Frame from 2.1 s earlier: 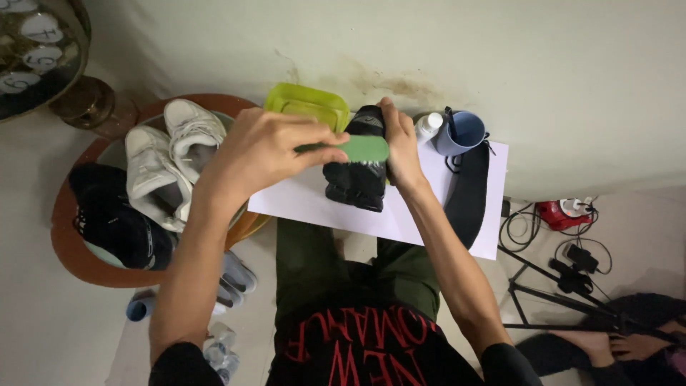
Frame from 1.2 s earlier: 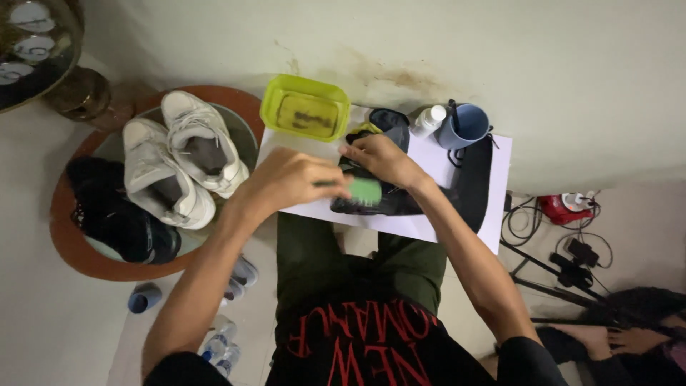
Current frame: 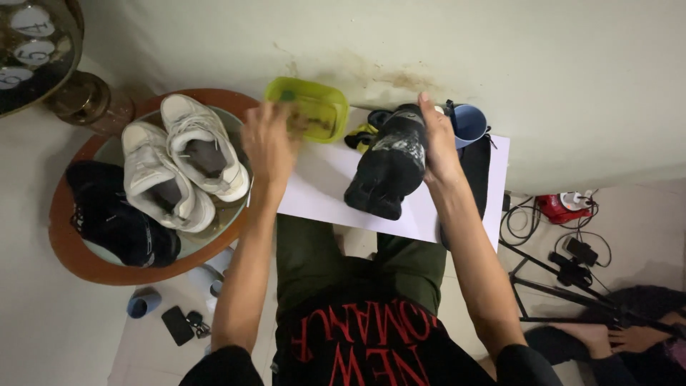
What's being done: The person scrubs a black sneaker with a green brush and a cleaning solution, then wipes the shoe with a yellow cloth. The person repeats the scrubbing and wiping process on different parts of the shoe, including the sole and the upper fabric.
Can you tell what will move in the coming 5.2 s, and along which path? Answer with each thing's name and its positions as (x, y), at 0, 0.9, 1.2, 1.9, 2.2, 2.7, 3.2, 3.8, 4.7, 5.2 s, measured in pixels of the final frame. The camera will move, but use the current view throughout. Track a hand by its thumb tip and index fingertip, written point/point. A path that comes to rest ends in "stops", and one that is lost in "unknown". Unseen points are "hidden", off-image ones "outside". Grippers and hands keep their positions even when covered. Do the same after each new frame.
black sneaker: (390, 161) (342, 157) (343, 154) (342, 152) (344, 151) (347, 142) (367, 146) (356, 172) (360, 168) (343, 144)
green brush: (287, 101) (277, 114) stops
yellow and dark gray cloth: (368, 131) (384, 171) (381, 185) (382, 190) (382, 186) (385, 181) (445, 133) (381, 148) (388, 160) (385, 119)
left hand: (297, 140)/(292, 112) (349, 185)/(332, 129) (350, 181)/(332, 127) (352, 178)/(335, 126) (358, 176)/(328, 122) (360, 170)/(321, 119) (372, 187)/(341, 131) (365, 194)/(349, 149) (384, 195)/(345, 149) (361, 176)/(320, 130)
right hand: (425, 97)/(408, 117) (375, 136)/(378, 138) (379, 117)/(376, 121) (359, 165)/(368, 163) (371, 181)/(370, 165) (358, 205)/(362, 173) (474, 133)/(478, 106) (406, 139)/(403, 120) (392, 139)/(395, 128) (371, 130)/(377, 101)

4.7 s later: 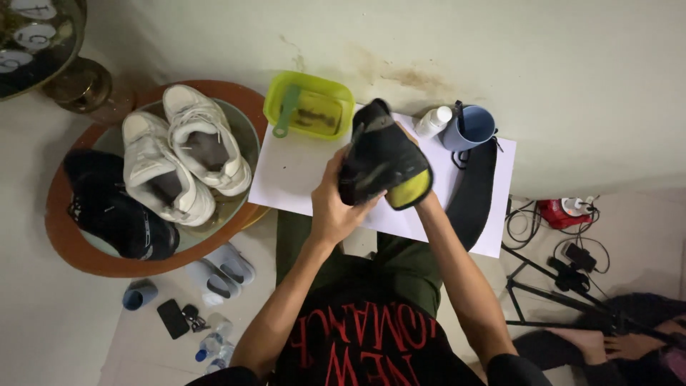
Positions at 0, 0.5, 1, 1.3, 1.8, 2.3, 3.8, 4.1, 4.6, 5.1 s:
black sneaker: (364, 166) (348, 141) (354, 145) (363, 153) (371, 172) (370, 171) (371, 177) stops
green brush: (286, 109) (286, 109) (286, 109) (286, 109) (301, 100) (303, 102) (318, 171) (318, 172) (322, 178) (334, 179)
yellow and dark gray cloth: (392, 159) (391, 118) (383, 122) stops
left hand: (389, 193)/(351, 147) (365, 174)/(326, 126) (360, 179)/(356, 153) (301, 112)/(293, 98) (305, 115)/(297, 115) (299, 107)/(299, 108) (313, 167)/(309, 169) (316, 168)/(308, 171) (318, 176)/(313, 179) (332, 175)/(326, 180)
right hand: (397, 138)/(400, 127) (376, 128)/(382, 99) (365, 197)/(381, 122) (376, 198)/(384, 135) (375, 196)/(362, 147) (373, 196)/(364, 148) (368, 198)/(365, 150) stops

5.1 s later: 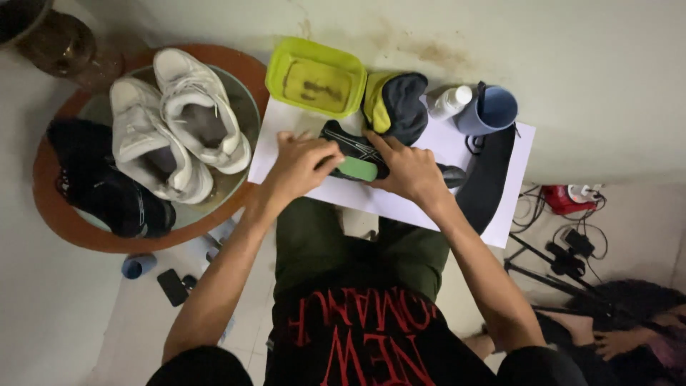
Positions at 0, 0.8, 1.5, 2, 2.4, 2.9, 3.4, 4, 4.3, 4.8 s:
green brush: (344, 166) (339, 170) (306, 165) (299, 158) (320, 156) (366, 163) (352, 159) (369, 167) (347, 159) (361, 178)
left hand: (339, 159)/(333, 164) (332, 168)/(326, 163) (297, 171)/(296, 169) (293, 161)/(285, 158) (309, 155)/(303, 156) (361, 158)/(357, 159) (344, 156)/(340, 157) (366, 164)/(357, 166) (342, 155)/(336, 158) (357, 166)/(354, 166)
right hand: (374, 186)/(371, 134) (373, 185)/(369, 133) (372, 182)/(370, 132) (372, 183)/(370, 133) (378, 188)/(365, 130) (402, 190)/(398, 129) (403, 190)/(401, 130) (400, 188)/(396, 132) (402, 187)/(397, 136) (402, 188)/(395, 137)

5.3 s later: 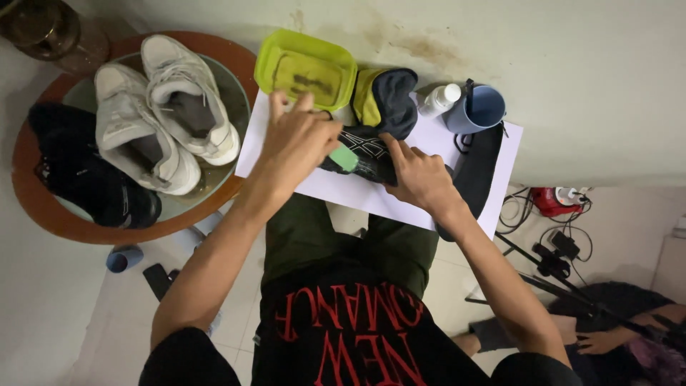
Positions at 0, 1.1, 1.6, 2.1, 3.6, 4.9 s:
black sneaker: (376, 157) (375, 156) (373, 157) (371, 158) (367, 172) (367, 165)
green brush: (337, 152) (357, 156) (390, 165) (373, 167) (331, 178) (298, 84)
left hand: (334, 142)/(333, 139) (349, 150)/(345, 152) (387, 162)/(376, 160) (364, 163)/(351, 168) (327, 173)/(313, 174) (295, 83)/(284, 81)
right hand: (393, 185)/(387, 134) (400, 188)/(392, 139) (417, 193)/(416, 149) (416, 189)/(410, 157) (399, 205)/(403, 186) (410, 197)/(416, 172)

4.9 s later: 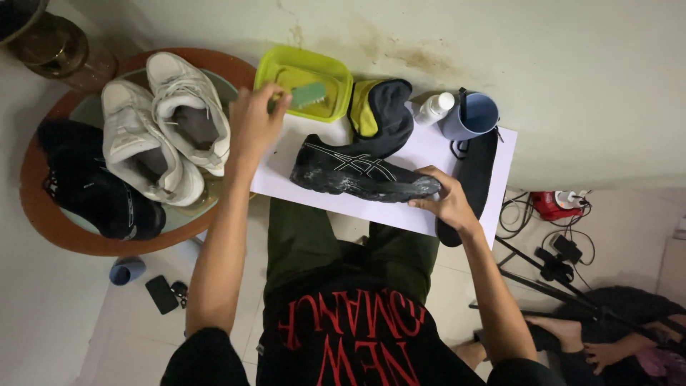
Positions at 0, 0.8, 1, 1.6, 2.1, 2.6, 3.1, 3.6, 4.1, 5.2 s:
green brush: (297, 98) (311, 79) (311, 79) (302, 70) (311, 75) (311, 78) (314, 81) (305, 73) (314, 96) (335, 166)
left hand: (294, 97)/(283, 95) (302, 78)/(306, 75) (304, 76)/(306, 75) (295, 76)/(299, 63) (298, 81)/(310, 66) (303, 86)/(308, 69) (304, 87)/(308, 76) (294, 82)/(300, 74) (304, 97)/(309, 98) (331, 171)/(327, 168)
right hand: (407, 205)/(413, 181) (411, 205)/(415, 176) (410, 205)/(414, 175) (410, 205)/(414, 176) (410, 206)/(412, 177) (410, 205)/(412, 177) (410, 205)/(413, 176) (408, 205)/(414, 177) (402, 194)/(412, 163) (393, 191)/(404, 160)

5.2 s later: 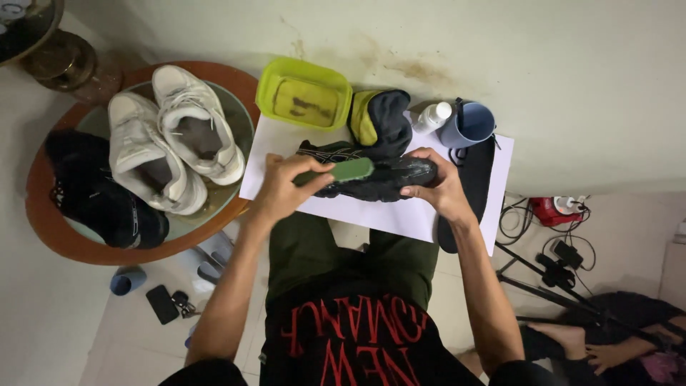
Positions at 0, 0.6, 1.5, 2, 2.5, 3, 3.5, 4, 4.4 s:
green brush: (337, 173) (361, 178) (324, 178) (344, 181) (353, 184) (318, 173) (321, 175) (301, 165) (282, 168)
left hand: (333, 177)/(330, 174) (355, 184)/(352, 182) (321, 181)/(315, 178) (337, 184)/(334, 181) (349, 185)/(343, 184) (310, 178)/(305, 171) (318, 180)/(311, 177) (294, 171)/(288, 167) (276, 176)/(275, 171)
right hand: (394, 196)/(404, 165) (396, 199)/(404, 172) (413, 198)/(421, 177) (411, 204)/(421, 180) (410, 207)/(423, 185) (409, 202)/(422, 182) (408, 203)/(419, 189) (411, 201)/(421, 187) (409, 213)/(410, 176)

